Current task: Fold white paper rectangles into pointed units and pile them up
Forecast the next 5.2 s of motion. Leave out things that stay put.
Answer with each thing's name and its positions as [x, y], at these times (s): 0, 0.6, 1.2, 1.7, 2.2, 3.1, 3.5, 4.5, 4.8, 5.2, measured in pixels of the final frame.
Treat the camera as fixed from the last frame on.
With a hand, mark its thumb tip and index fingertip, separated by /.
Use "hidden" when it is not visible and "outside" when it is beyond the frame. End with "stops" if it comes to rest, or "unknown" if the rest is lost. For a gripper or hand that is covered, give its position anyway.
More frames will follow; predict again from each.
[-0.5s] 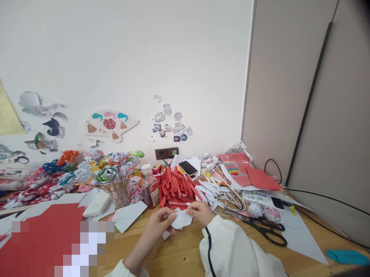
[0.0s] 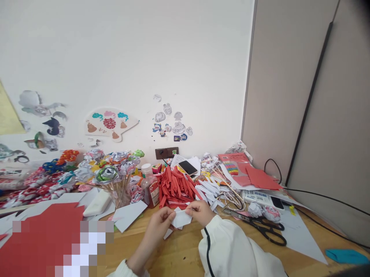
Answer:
white paper folded into a pointed unit: [182, 218] [183, 216] [177, 211] [179, 214] stops
left hand: [178, 213]/[176, 219] [178, 215]/[175, 221] [178, 212]/[173, 215] [177, 213]/[173, 219] [174, 212]/[174, 211] [179, 216]/[177, 216] [177, 213]/[174, 216] [178, 213]/[177, 214] stops
right hand: [185, 211]/[185, 214] [189, 205]/[189, 212] [181, 222]/[177, 214] [184, 218]/[182, 216] [187, 210]/[183, 208] [184, 213]/[183, 215] [184, 213]/[183, 215] [183, 215]/[180, 212] [184, 213]/[180, 210] [182, 218]/[181, 214]

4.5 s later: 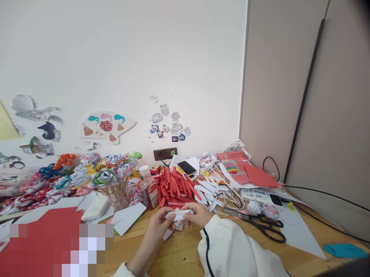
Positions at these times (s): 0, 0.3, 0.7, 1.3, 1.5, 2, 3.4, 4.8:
white paper folded into a pointed unit: [179, 215] [180, 215] [178, 217] [180, 216] [179, 216] [182, 217] [177, 211] [198, 192]
white paper rectangle: [168, 233] [168, 233] [168, 233] [168, 233] [168, 233] [168, 233] [168, 233] [174, 216]
left hand: [177, 214]/[177, 215] [179, 215]/[178, 215] [178, 219]/[176, 215] [177, 216]/[179, 214] [180, 221]/[180, 216] [178, 219]/[179, 220] [169, 209]/[169, 204] [172, 218]/[174, 222]
right hand: [182, 216]/[180, 213] [183, 214]/[180, 211] [182, 219]/[180, 215] [183, 217]/[179, 213] [184, 216]/[180, 213] [182, 221]/[181, 217] [186, 213]/[184, 211] [203, 195]/[199, 192]

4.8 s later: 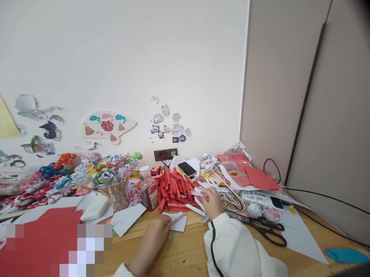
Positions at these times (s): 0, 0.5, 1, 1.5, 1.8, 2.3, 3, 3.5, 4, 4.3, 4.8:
white paper rectangle: [174, 218] [174, 220] [175, 222] [180, 220] [180, 220] [180, 220] [181, 218] [181, 211] [179, 209] [179, 209] [182, 211]
left hand: [172, 219]/[174, 224] [172, 214]/[172, 218] [175, 218]/[176, 222] [179, 223]/[181, 222] [179, 223]/[179, 226] [180, 222]/[180, 228] [176, 221]/[176, 226] [176, 216]/[177, 221] [176, 213]/[176, 217] [175, 214]/[177, 218] [178, 216]/[178, 223]
right hand: [203, 196]/[199, 193] [186, 218]/[181, 215] [184, 220]/[183, 218] [183, 212]/[185, 206] [183, 211]/[186, 210] [184, 210]/[188, 210] [187, 206]/[191, 207] [178, 219]/[180, 223] [175, 222]/[174, 230] [175, 222]/[176, 231] [179, 215]/[184, 228]

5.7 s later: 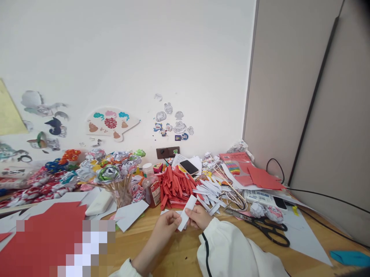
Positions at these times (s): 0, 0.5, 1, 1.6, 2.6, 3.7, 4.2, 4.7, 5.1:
white paper rectangle: [187, 212] [187, 216] [185, 219] [181, 224] [180, 220] [176, 214] [173, 220] stops
left hand: [184, 217]/[182, 224] [185, 220]/[181, 226] [182, 221]/[181, 227] [184, 218]/[182, 226] [182, 214]/[180, 223] [176, 209]/[176, 217] [171, 207]/[173, 206] unknown
right hand: [186, 207]/[187, 224] [191, 200]/[192, 216] [189, 205]/[194, 211] [183, 215]/[185, 216] [180, 220]/[180, 207] [175, 230]/[177, 206] [175, 238]/[174, 208] [177, 236]/[175, 210] [182, 212]/[180, 211]

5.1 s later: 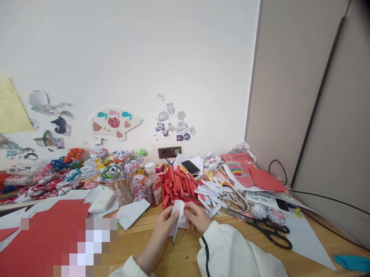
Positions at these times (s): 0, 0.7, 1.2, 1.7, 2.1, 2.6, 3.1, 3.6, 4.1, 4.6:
white paper rectangle: [177, 219] [179, 222] [180, 226] [179, 224] [180, 228] [179, 226] [180, 227] [182, 229] [181, 231] [179, 233]
left hand: [181, 212]/[181, 210] [183, 213]/[182, 218] [184, 214]/[184, 217] [182, 213]/[182, 215] [184, 212]/[185, 220] [182, 213]/[182, 218] [183, 215]/[185, 219] [183, 217]/[184, 222] [183, 217]/[184, 221] [182, 216]/[181, 223]
right hand: [183, 211]/[181, 210] [187, 206]/[184, 212] [186, 207]/[186, 214] [185, 210]/[184, 212] [182, 217]/[184, 214] [184, 213]/[182, 217] [185, 214]/[186, 214] [186, 213]/[186, 216] [187, 215]/[186, 217] [185, 216]/[183, 214]

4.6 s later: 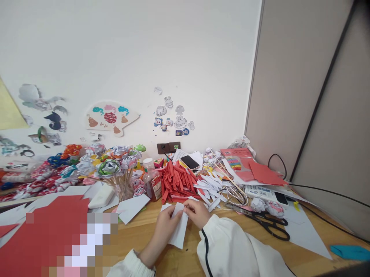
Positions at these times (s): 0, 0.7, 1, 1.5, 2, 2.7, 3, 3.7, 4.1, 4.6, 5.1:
white paper rectangle: [179, 226] [184, 226] [186, 225] [186, 228] [187, 225] [187, 229] [186, 230] [186, 230] [185, 221] [182, 210] [188, 209]
left hand: [182, 210]/[181, 216] [177, 203]/[181, 210] [177, 203]/[183, 208] [183, 210]/[184, 210] [179, 206]/[186, 207] [182, 211]/[183, 213] [182, 211]/[182, 214] [183, 210]/[180, 217] [180, 206]/[174, 212] [173, 201]/[170, 213] [187, 218]/[183, 224]
right hand: [185, 210]/[182, 208] [186, 210]/[182, 207] [186, 208]/[184, 206] [185, 210]/[183, 207] [186, 208]/[184, 205] [185, 210]/[183, 206] [183, 211]/[182, 207] [183, 210]/[182, 207] [184, 211]/[183, 206] [186, 205]/[185, 204] [192, 197]/[191, 195]

